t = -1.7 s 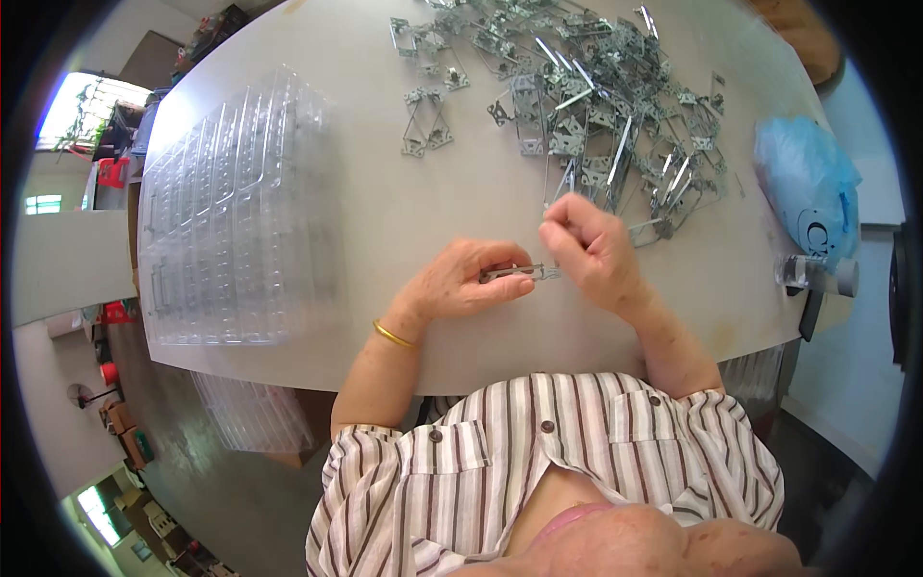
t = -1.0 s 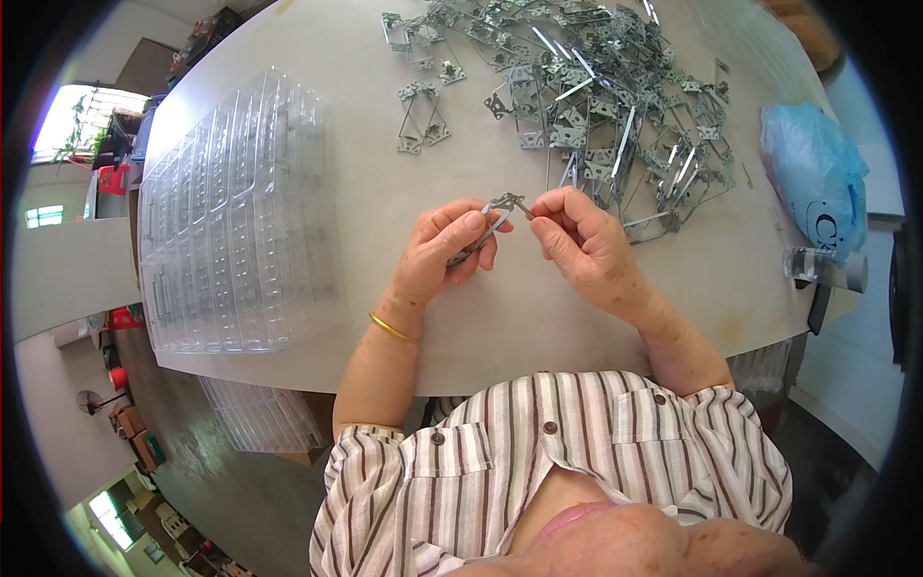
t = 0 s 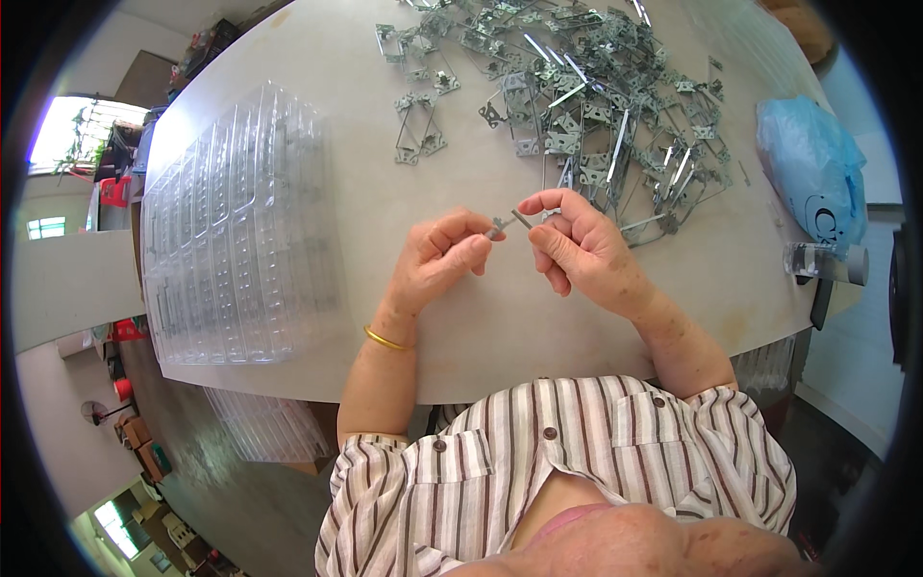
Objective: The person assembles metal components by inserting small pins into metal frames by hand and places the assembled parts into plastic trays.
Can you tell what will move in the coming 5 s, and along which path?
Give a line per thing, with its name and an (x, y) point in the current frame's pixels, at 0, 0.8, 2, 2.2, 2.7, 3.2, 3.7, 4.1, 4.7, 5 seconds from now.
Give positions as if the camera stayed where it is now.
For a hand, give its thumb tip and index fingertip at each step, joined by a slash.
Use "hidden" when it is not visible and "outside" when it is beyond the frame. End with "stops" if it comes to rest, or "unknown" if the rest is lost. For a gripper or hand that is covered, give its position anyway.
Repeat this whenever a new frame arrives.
rectangular metal frame: (483, 237) (514, 284) (501, 253) (493, 253) (506, 245) (474, 232) (499, 261) (497, 265) (491, 255) (492, 246)
thin metal pin tool: (524, 221) (559, 252) (542, 222) (536, 227) (531, 230) (524, 246) (534, 229) (532, 230) (522, 229) (524, 232)
left hand: (486, 236)/(498, 240) (515, 287)/(520, 282) (488, 227)/(511, 242) (480, 229)/(509, 231) (493, 286)/(504, 199) (474, 255)/(487, 203) (489, 249)/(521, 246) (492, 253)/(522, 245) (503, 258)/(513, 243) (502, 254)/(510, 233)
right hand: (536, 229)/(524, 212) (545, 224)/(545, 233) (543, 241)/(552, 235) (540, 240)/(544, 232) (553, 208)/(549, 213) (540, 220)/(537, 222) (549, 243)/(558, 227) (543, 246)/(553, 232) (536, 244)/(540, 226) (534, 245)/(526, 220)

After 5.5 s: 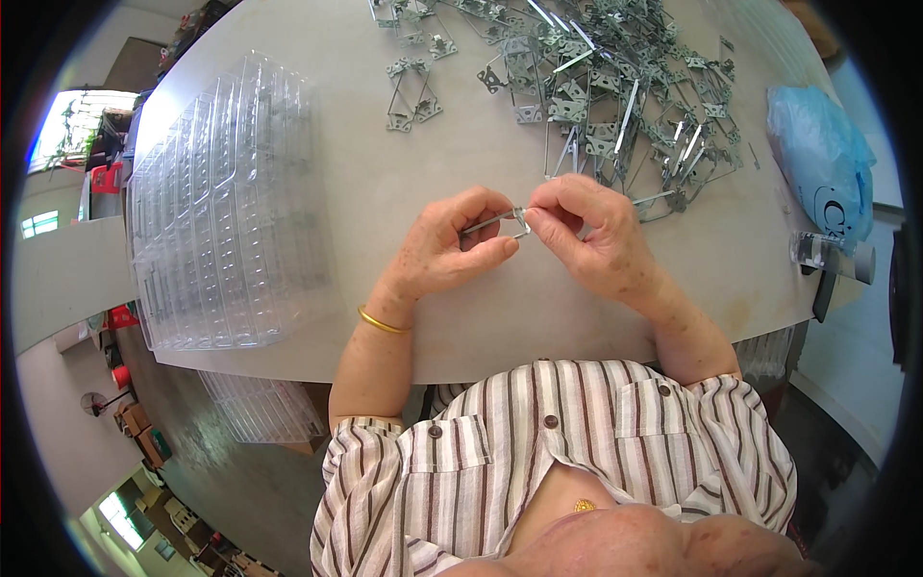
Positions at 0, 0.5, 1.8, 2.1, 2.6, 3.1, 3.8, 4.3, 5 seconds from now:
rectangular metal frame: (493, 231) (489, 226) (486, 223) (496, 229) (499, 238) (497, 244) (513, 210) (510, 183) (468, 157)
thin metal pin tool: (535, 195) (545, 187) (527, 191) (526, 196) (567, 192) (519, 211) hidden hidden (539, 242)
left hand: (511, 245)/(505, 220) (490, 217)/(513, 218) (483, 226)/(509, 211) (501, 236)/(515, 218) (498, 245)/(522, 241) (494, 238)/(521, 228) (512, 231)/(520, 183) (501, 198)/(503, 184) (463, 185)/(462, 177)
right hand: (538, 211)/(537, 206) (566, 192)/(574, 183) (544, 212)/(555, 199) (543, 211)/(531, 200) (568, 183)/(567, 191) (535, 227)/(541, 217) (553, 218)/(560, 215) (535, 213)/(541, 210) (515, 234)/(519, 229)

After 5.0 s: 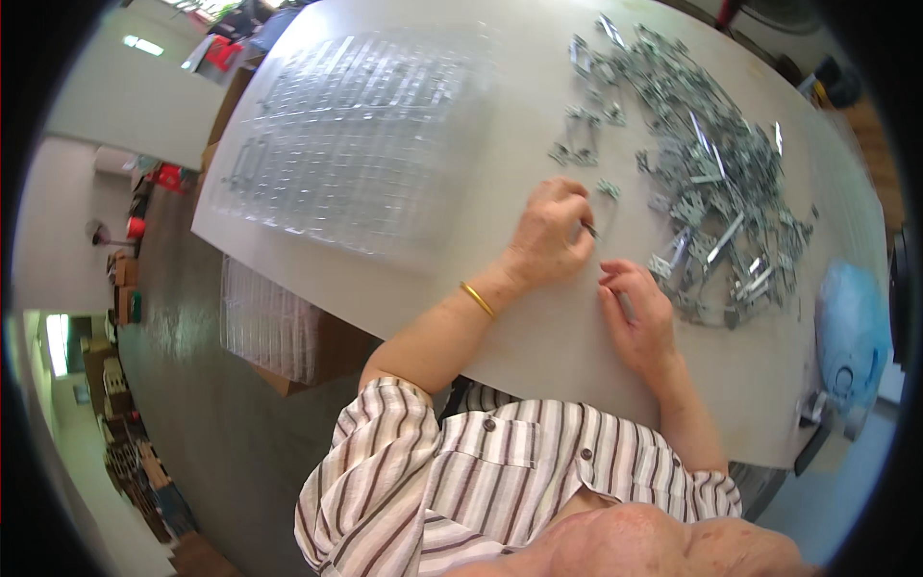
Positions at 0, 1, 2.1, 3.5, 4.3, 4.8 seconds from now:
rectangular metal frame: (598, 212) (592, 200) (265, 86) hidden (305, 75) (305, 75)
left hand: (584, 232)/(587, 225) (585, 221)/(579, 216) (264, 97)/(266, 98) (302, 39)/(290, 44) (808, 525)/(811, 516) unknown
right hand: (608, 290)/(615, 287) (603, 285)/(614, 284) (610, 279)/(618, 279) (587, 307)/(594, 304) (802, 473)/(805, 483) unknown

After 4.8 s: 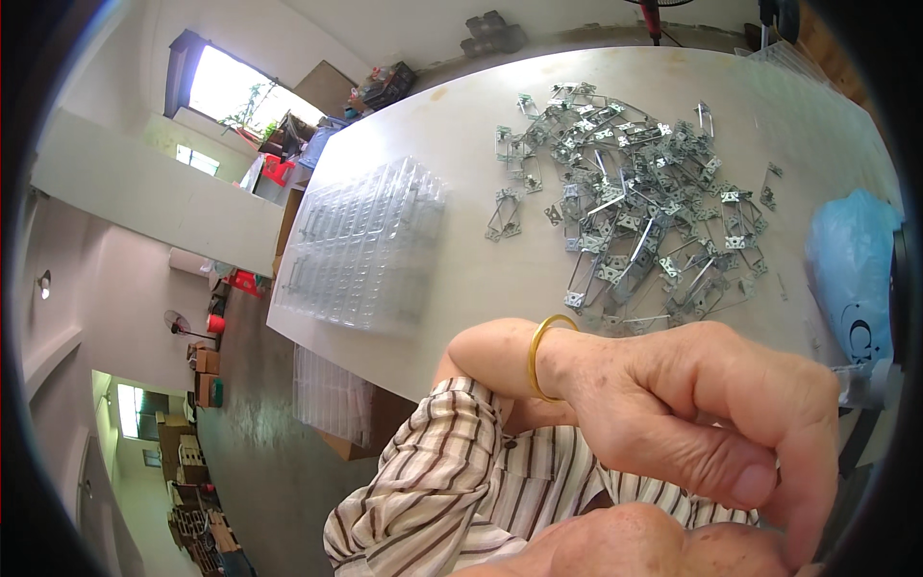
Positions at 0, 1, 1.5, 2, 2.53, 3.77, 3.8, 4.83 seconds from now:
rectangular metal frame: (498, 216) (498, 216) (498, 216) (498, 216) (498, 216) (498, 216) (500, 210) (520, 227)
rectangular metal frame: (512, 213) (512, 213) (512, 213) (512, 213) (512, 213) (512, 213) (513, 215) (533, 228)
left hand: (771, 494)/(780, 531) (701, 432)/(738, 468) (629, 350)/(633, 393) (633, 266)/(620, 295) (761, 353)/(735, 377) (511, 197)/(491, 191) (515, 198)/(493, 190) (530, 236)/(510, 215)
right hand: (770, 442)/(747, 487) (525, 393)/(547, 419) (496, 405)/(509, 424) (481, 412)/(487, 424) (505, 408)/(503, 415) (504, 420)/(506, 412) stops

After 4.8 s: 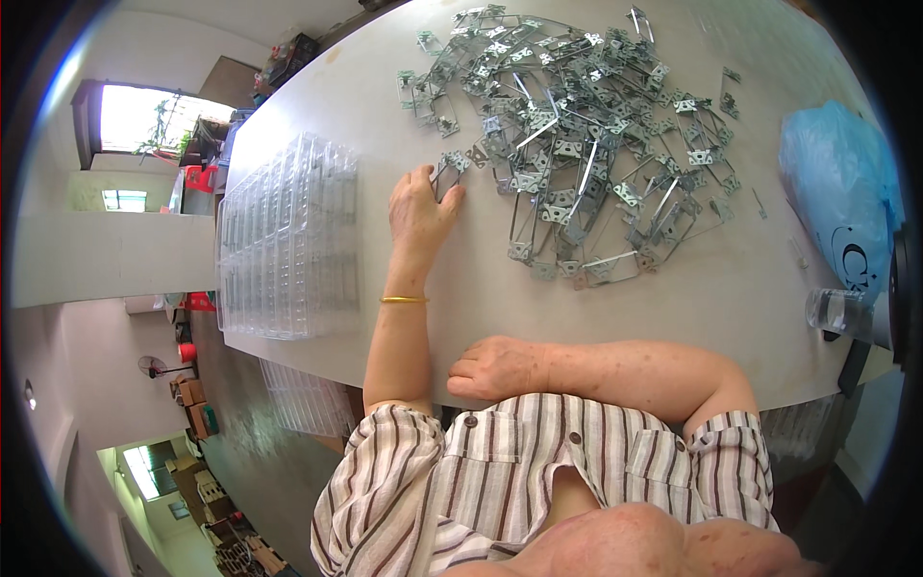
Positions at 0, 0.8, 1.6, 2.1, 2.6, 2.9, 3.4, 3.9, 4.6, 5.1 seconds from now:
thin metal pin tool: hidden hidden hidden hidden (483, 243) (491, 245) (500, 251) (508, 262) (507, 256) (506, 251)
rectangular metal frame: (440, 179) (438, 185) (398, 242) (408, 295) (417, 288) (424, 289) (432, 284) (445, 285) (467, 297) (437, 288)
left hand: (455, 185)/(428, 166) (443, 177)/(438, 172) (419, 190)/(443, 198) (455, 253)/(477, 262) (455, 259)/(483, 267) (458, 261)/(485, 271) (467, 277)/(484, 258) (482, 291)/(498, 242) (496, 314)/(516, 276) (461, 287)/(500, 257)

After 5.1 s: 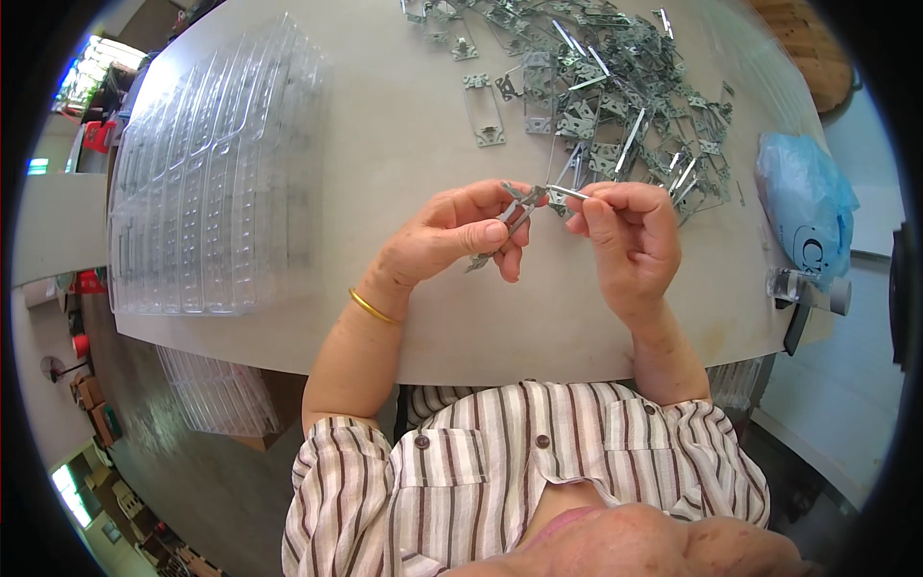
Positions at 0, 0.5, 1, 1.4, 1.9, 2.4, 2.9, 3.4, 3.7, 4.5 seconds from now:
thin metal pin tool: (571, 193) (559, 200) (537, 198) (557, 240) (557, 254) (560, 205) (535, 217) (555, 224) (548, 229) hidden
rectangular metal frame: (506, 225) (501, 227) (508, 234) (524, 256) (521, 273) (503, 237) (508, 245) (495, 206) (484, 188) (510, 226)
left hand: (508, 230)/(540, 201) (496, 229)/(537, 199) (509, 254)/(533, 208) (520, 278)/(544, 235) (509, 303)/(541, 264) (502, 247)/(531, 224) (505, 250)/(531, 219) (500, 226)/(514, 174) (479, 213)/(478, 150) (486, 191)/(489, 225)
right hand: (590, 205)/(605, 196) (565, 212)/(581, 209) (551, 215)/(542, 199) (559, 209)/(549, 223) (549, 217)/(547, 229) (586, 201)/(591, 196) (540, 231)/(557, 227) (569, 218)/(585, 214) (557, 203)/(567, 209) (561, 219)/(582, 218)

